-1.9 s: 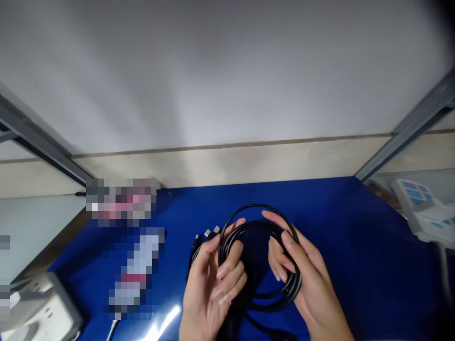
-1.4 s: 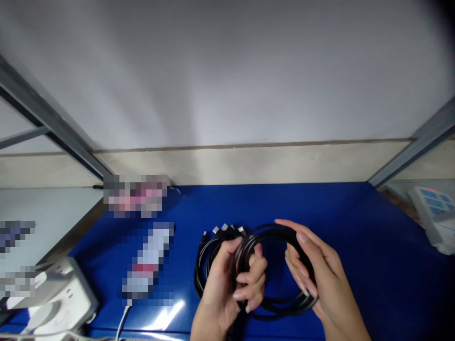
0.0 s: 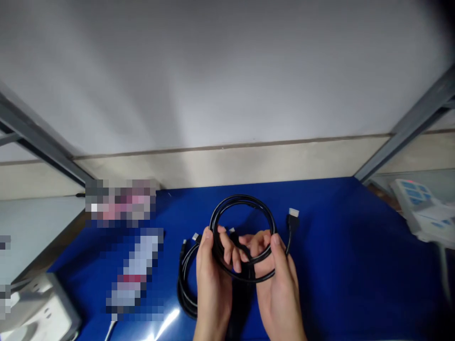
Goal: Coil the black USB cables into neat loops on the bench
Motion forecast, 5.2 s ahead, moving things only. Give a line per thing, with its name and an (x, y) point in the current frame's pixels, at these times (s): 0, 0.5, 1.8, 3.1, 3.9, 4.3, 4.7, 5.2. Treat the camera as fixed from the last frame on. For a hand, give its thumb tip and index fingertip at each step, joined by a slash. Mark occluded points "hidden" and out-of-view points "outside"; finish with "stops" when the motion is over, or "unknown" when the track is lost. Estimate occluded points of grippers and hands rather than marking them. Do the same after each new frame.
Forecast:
black coiled USB cable: (243, 237) (252, 255) (259, 250) (257, 257) (254, 255) (257, 256) (254, 255) (254, 253)
left hand: (214, 226)/(226, 235) (223, 224)/(234, 227) (231, 226)/(235, 217) (253, 243)/(237, 255) (227, 234)/(232, 229) (235, 231)/(239, 221) (242, 231)/(240, 223) (236, 228)/(235, 223)
right hand: (274, 233)/(258, 248) (274, 231)/(260, 237) (292, 234)/(289, 215) (287, 233)/(274, 232) (267, 234)/(267, 242) (264, 234)/(279, 212) (273, 231)/(267, 227) (267, 233)/(267, 222)

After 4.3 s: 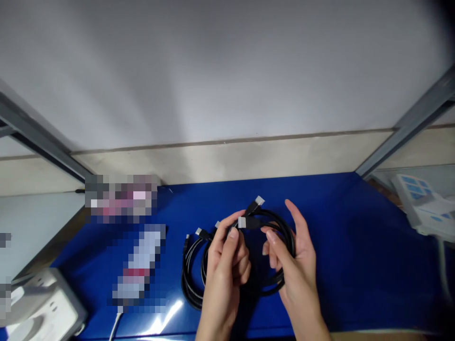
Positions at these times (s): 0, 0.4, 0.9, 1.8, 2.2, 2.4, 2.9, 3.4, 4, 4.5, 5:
black coiled USB cable: (262, 250) (258, 248) (258, 247) (262, 250) (265, 253) (263, 254) (249, 241) (257, 208) (263, 210) (261, 205) (261, 210)
left hand: (240, 225)/(242, 215) (247, 226)/(243, 218) (240, 222)/(238, 217) (237, 223)/(242, 220) (242, 224)/(247, 226) (236, 224)/(242, 224) (225, 222)/(227, 218) (245, 190)/(241, 185) (252, 196)/(254, 194) (256, 195)/(252, 188) (253, 199)/(251, 193)
right hand: (268, 228)/(282, 207) (277, 225)/(270, 222) (271, 227)/(270, 217) (292, 229)/(280, 222) (292, 232)/(286, 240) (291, 231)/(280, 235) (268, 228)/(264, 218) (271, 203)/(268, 196) (275, 199)/(271, 194) (266, 194)/(269, 190) (268, 199)/(270, 196)

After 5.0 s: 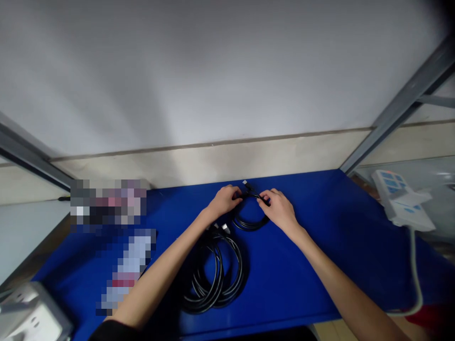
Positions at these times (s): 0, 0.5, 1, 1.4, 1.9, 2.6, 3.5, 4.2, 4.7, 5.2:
black coiled USB cable: (199, 278) (199, 278) (199, 278) (199, 278) (199, 278) (199, 278) (199, 278) (199, 278) (196, 281) (220, 261)
left hand: (243, 200)/(242, 194) (242, 209)/(236, 204) (241, 202)/(232, 197) (241, 203)/(237, 198) (243, 205)/(241, 198) (243, 203)/(241, 193) (242, 207)/(239, 200) (180, 236)/(173, 250) (175, 272)/(169, 284) (190, 245)/(196, 252)
right hand: (258, 199)/(260, 196) (259, 202)/(262, 201) (260, 201)/(264, 200) (257, 202)/(262, 200) (256, 196)/(258, 192) (261, 192)/(262, 191) (260, 201)/(264, 200) (274, 223)/(269, 228) (214, 271)/(214, 252) (240, 242)/(240, 224)

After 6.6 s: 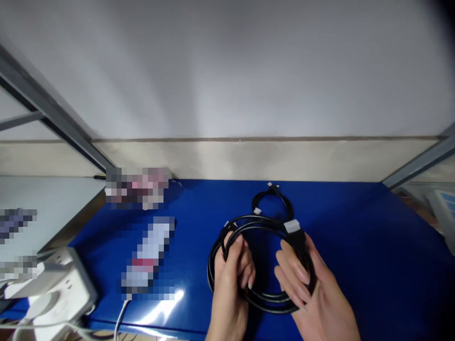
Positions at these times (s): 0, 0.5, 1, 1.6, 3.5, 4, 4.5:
black coiled USB cable: (267, 263) (255, 259) (248, 273) (236, 241) (259, 261) (257, 257) (255, 256)
left hand: (244, 230)/(241, 248) (209, 235)/(221, 254) (207, 235)/(212, 258) (199, 238)/(220, 247) (173, 244)/(183, 216) (157, 251)/(184, 217) (177, 233)/(192, 216)
right hand: (306, 243)/(293, 246) (294, 251)/(281, 244) (290, 286)/(278, 287) (266, 250)/(269, 226) (312, 253)/(305, 242) (322, 275)/(321, 220) (309, 264)/(296, 222)

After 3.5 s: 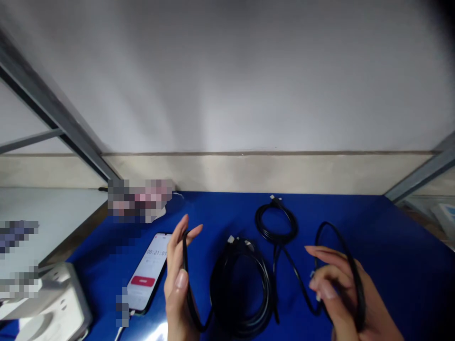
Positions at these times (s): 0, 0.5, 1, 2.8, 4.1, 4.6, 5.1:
black coiled USB cable: (267, 279) (266, 274) (264, 274) (263, 263) (257, 255) (253, 260) (257, 261)
left hand: (180, 259)/(191, 230) (166, 266)/(192, 231) (184, 247)/(198, 230) (182, 239)/(192, 222) (182, 231)/(186, 221) (173, 247)/(179, 239) (186, 241)/(187, 229)
right hand: (323, 272)/(314, 259) (334, 296)/(329, 236) (320, 283)/(303, 237) (335, 239)/(315, 223) (315, 246)/(318, 229) (302, 250)/(312, 231) (338, 273)/(314, 236)

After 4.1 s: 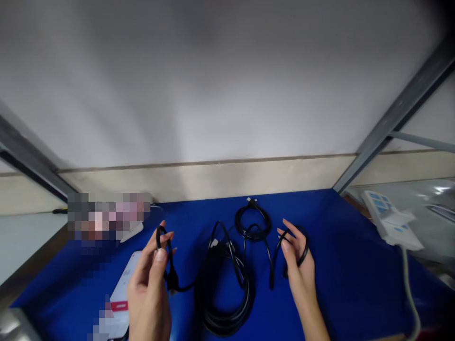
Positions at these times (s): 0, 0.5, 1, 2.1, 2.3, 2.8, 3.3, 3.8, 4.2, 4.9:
black coiled USB cable: (236, 256) (233, 261) (236, 261) (237, 239) (232, 232) (247, 252) (249, 253) (249, 250) (252, 255) (259, 288)
left hand: (163, 245)/(168, 235) (155, 262)/(161, 253) (168, 254)/(169, 242) (188, 234)/(181, 216) (183, 215)/(186, 209) (181, 232)/(187, 222) (189, 248)/(189, 227) (186, 248)/(189, 230) (185, 254)/(182, 236) (181, 296)/(198, 247)
right hand: (283, 239)/(285, 224) (273, 244)/(281, 227) (298, 257)/(282, 230) (283, 214)/(274, 202) (275, 202)/(264, 194) (308, 226)/(284, 218) (312, 234)/(286, 225) (319, 233)/(290, 225) (343, 244)/(303, 226) (340, 268)/(292, 234)

